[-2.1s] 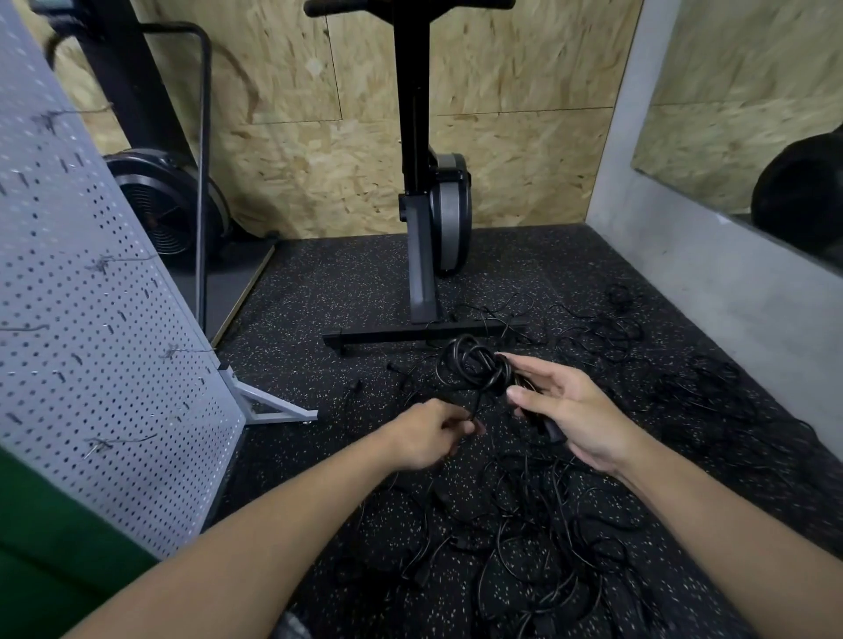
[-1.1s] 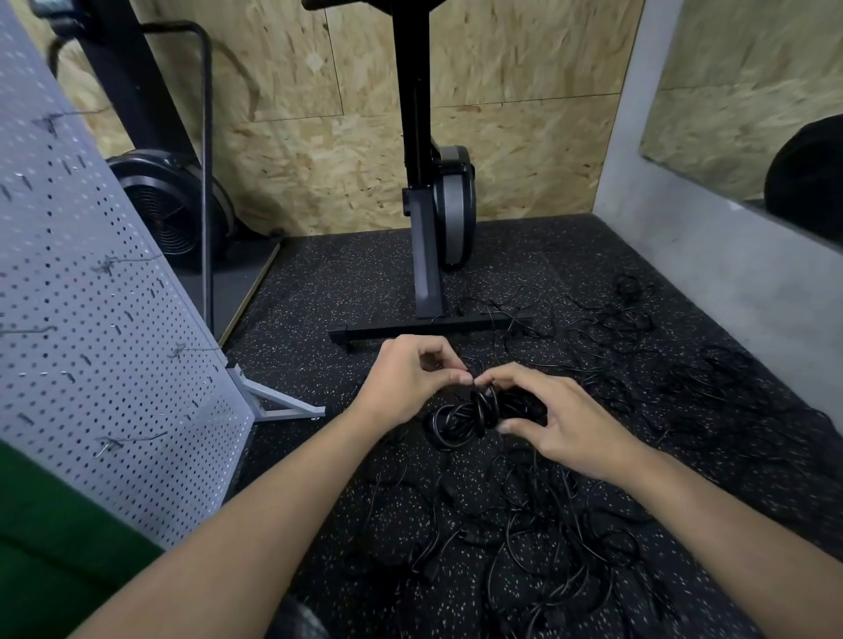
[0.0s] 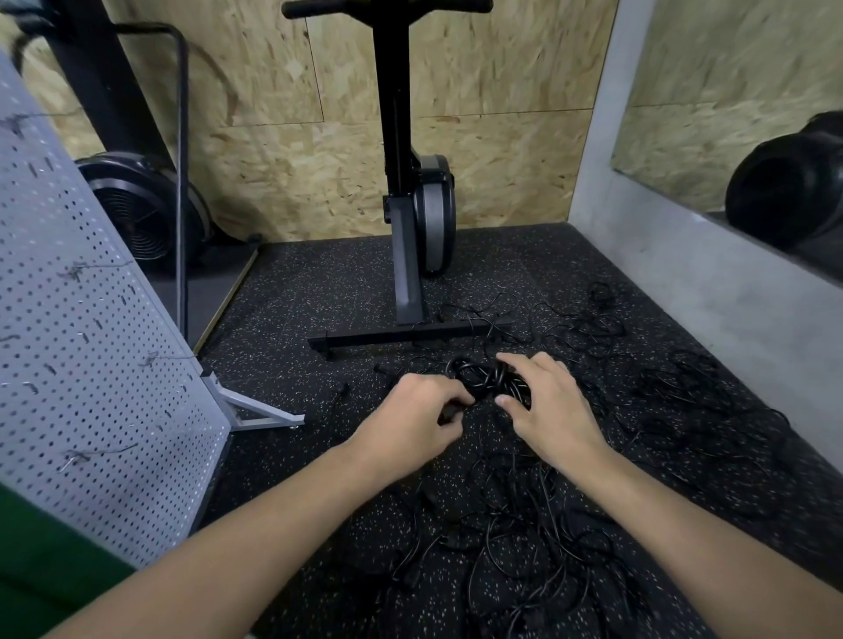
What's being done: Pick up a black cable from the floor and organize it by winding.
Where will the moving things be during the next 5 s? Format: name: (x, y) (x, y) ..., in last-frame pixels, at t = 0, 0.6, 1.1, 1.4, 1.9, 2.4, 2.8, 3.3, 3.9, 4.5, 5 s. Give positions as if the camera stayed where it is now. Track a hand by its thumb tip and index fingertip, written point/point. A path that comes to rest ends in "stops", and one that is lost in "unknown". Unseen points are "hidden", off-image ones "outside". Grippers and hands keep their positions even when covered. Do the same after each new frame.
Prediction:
black power cable: (490, 383) (489, 362) (489, 357) (482, 361) (476, 383) (475, 391) (473, 387) (468, 393) (469, 398) stops
left hand: (459, 410)/(475, 398) (457, 360)/(459, 370) (474, 361)/(484, 388) (463, 349)/(473, 373) (460, 368)/(462, 390) (458, 383)/(462, 403) (454, 380)/(456, 399) (445, 383)/(449, 409) (455, 384)/(445, 412) (448, 388)/(441, 397) (452, 407)/(445, 372)
right hand: (496, 396)/(499, 351) (493, 381)/(506, 341) (494, 377)/(505, 339) (493, 380)/(496, 339) (486, 413)/(471, 355) (491, 429)/(470, 368) (493, 424)/(469, 357) (484, 435)/(469, 373) (482, 433)/(455, 369) (482, 428)/(450, 362) (485, 425)/(456, 375)

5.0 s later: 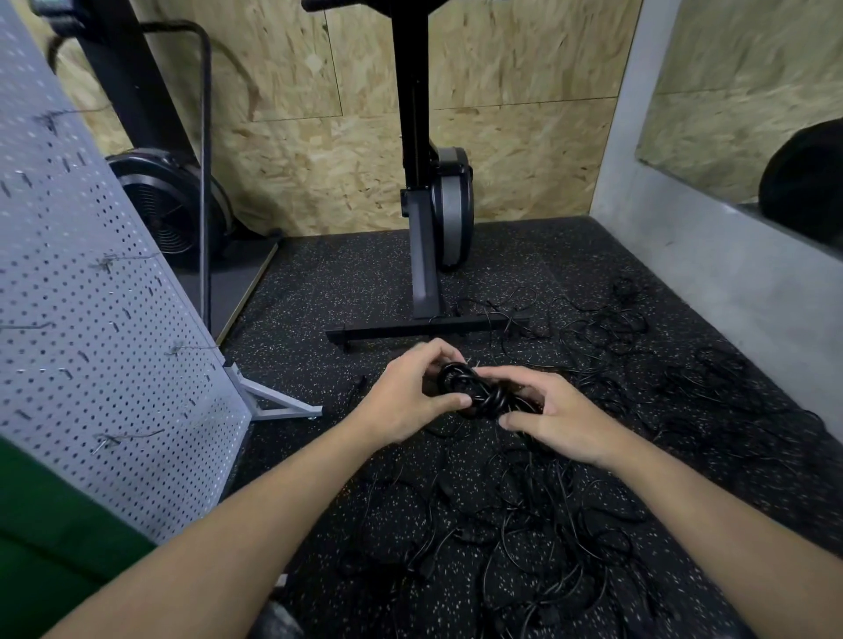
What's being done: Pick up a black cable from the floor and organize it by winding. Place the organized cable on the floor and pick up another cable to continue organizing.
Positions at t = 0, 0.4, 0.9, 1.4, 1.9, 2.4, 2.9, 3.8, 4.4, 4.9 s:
black power cable: (485, 394) (476, 404) (446, 411) (365, 424) (282, 467) (272, 484) (295, 476) stops
black power cable: hidden hidden hidden hidden (373, 574) (373, 574) (405, 568) (406, 528) (464, 363) (505, 333)
left hand: (469, 400)/(462, 364) (452, 392)/(467, 383) (421, 433)/(411, 402) (356, 423)/(349, 419) (282, 484)/(272, 488) (272, 522)/(266, 507) (393, 589)/(403, 544) (396, 502)/(398, 493) (438, 373)/(451, 361) (503, 319)/(500, 323)
right hand: (502, 418)/(473, 368) (497, 421)/(464, 384) (471, 425)/(458, 388) (438, 460)/(437, 390) (387, 479)/(388, 426) (382, 492)/(384, 451) (412, 517)/(412, 476) (435, 494)/(432, 455) (515, 391)/(496, 354) (512, 364)/(518, 330)

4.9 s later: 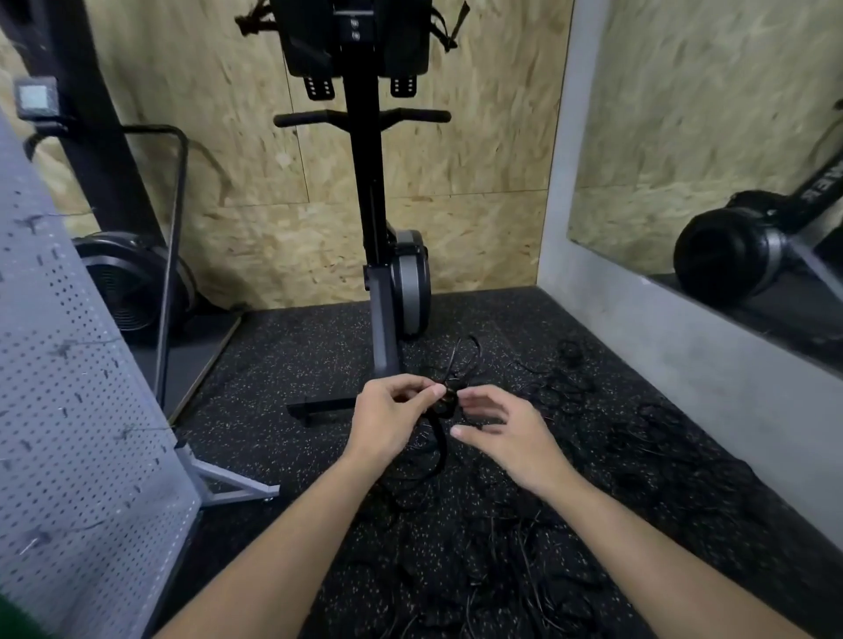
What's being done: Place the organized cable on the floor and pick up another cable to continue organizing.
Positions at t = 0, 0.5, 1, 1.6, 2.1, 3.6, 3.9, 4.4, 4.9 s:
black power cable: (445, 402) (457, 406) (460, 413) (460, 425) (467, 429) (433, 403) (423, 394) (436, 422) (428, 422)
left hand: (442, 389)/(440, 393) (450, 410)/(451, 389) (445, 403)/(449, 398) (445, 411)/(449, 409) (454, 432)/(455, 405) (405, 413)/(413, 411) (379, 400)/(389, 398) (395, 432)/(396, 438) (414, 430)/(408, 451)
right hand: (452, 431)/(456, 398) (465, 405)/(469, 394) (488, 402)/(482, 386) (483, 408)/(476, 403) (491, 418)/(484, 414) (475, 407)/(462, 400) (469, 428)/(464, 443) (500, 415)/(486, 419) (512, 425)/(507, 403)

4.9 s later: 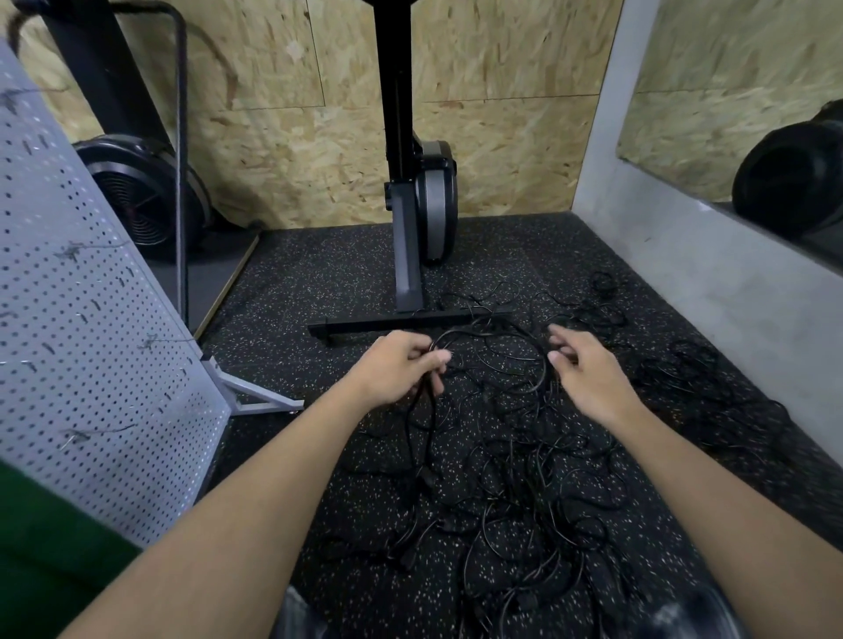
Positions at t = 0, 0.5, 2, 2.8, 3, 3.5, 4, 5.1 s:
black power cable: (461, 345) (457, 353) (488, 377) (500, 370) (483, 375) (487, 338) (477, 362) (463, 335)
left hand: (446, 353)/(438, 373) (439, 303)/(447, 317) (484, 390)/(481, 397) (442, 339)/(437, 355) (482, 430)/(483, 417) (455, 380)/(471, 376) (474, 369)/(480, 359) (434, 336)/(438, 338)
right hand: (552, 353)/(547, 330) (447, 404)/(445, 388) (521, 339)/(510, 337) (510, 369)/(497, 364) (500, 364)/(487, 360) (541, 344)/(531, 335) (500, 345)/(486, 350) (518, 348)/(494, 339)

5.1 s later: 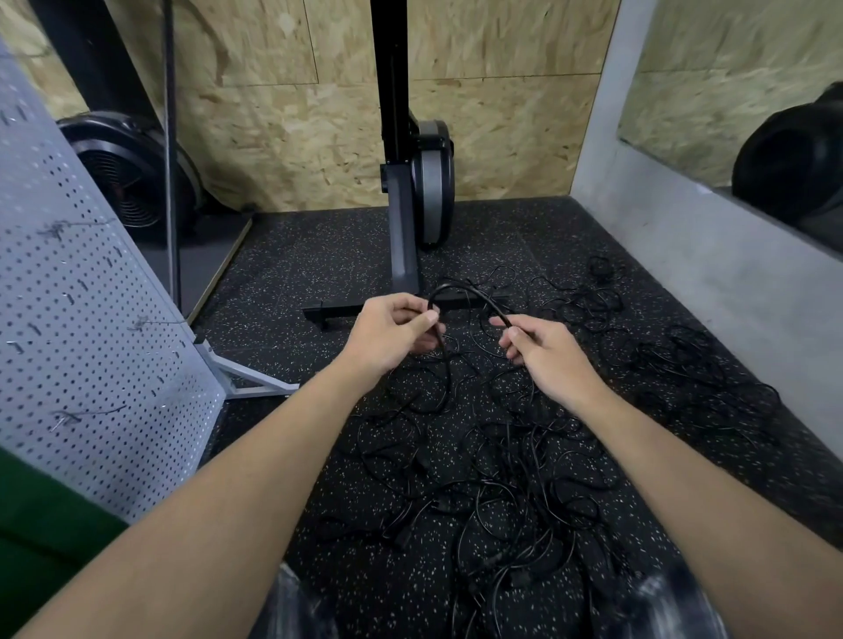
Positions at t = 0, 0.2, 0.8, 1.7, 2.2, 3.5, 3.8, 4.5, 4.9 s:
black power cable: (458, 316) (466, 326) (477, 324) (480, 349) (465, 347) (499, 322) (511, 320) (477, 338) (476, 341)
left hand: (429, 316)/(433, 319) (437, 308)/(439, 308) (443, 321)/(445, 310) (464, 327)/(464, 318) (442, 316)/(445, 331) (463, 401)/(474, 391) (438, 394)/(450, 387) (459, 328)/(448, 316) (464, 322)/(445, 303)
right hand: (514, 329)/(489, 320) (501, 338)/(477, 320) (482, 334)/(464, 339) (463, 384)/(474, 368) (479, 362)/(481, 381) (494, 332)/(486, 350) (507, 330)/(494, 334) (469, 364)/(464, 356) (479, 362)/(473, 380)

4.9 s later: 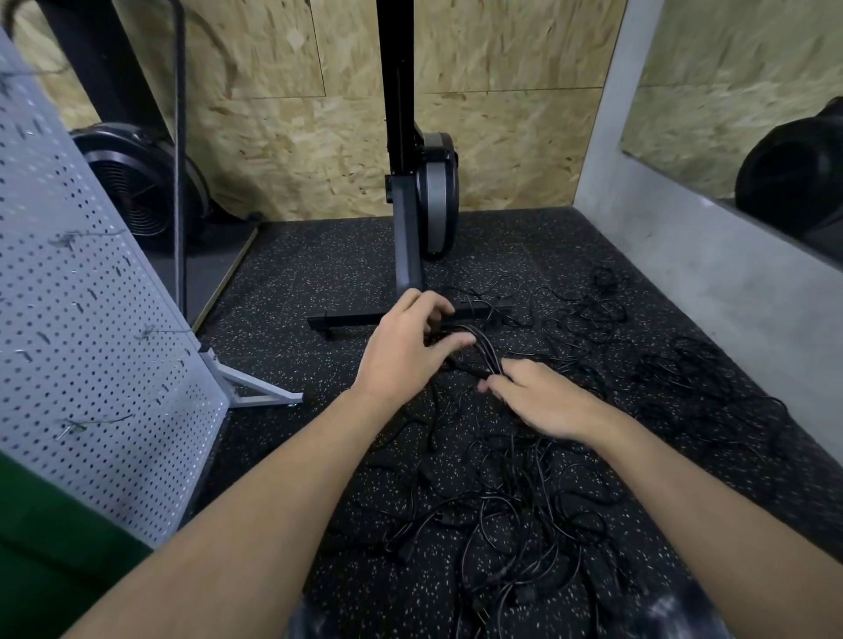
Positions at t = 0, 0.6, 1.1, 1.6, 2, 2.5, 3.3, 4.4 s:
black power cable: (482, 353) (489, 341) (483, 355) (503, 337) (502, 337) (517, 337) (476, 375) (473, 372)
left hand: (471, 334)/(451, 315) (445, 331)/(447, 335) (444, 323)/(445, 325) (448, 439)/(476, 412) (472, 435)/(469, 435) (472, 360)/(470, 355) (476, 356)/(463, 339) (437, 334)/(434, 338)
right hand: (485, 374)/(479, 392) (496, 359)/(483, 369) (475, 368)/(469, 387) (497, 346)/(485, 357) (500, 345)/(485, 353) (526, 350)/(532, 371) (482, 401)/(492, 416) (480, 391)/(468, 412)

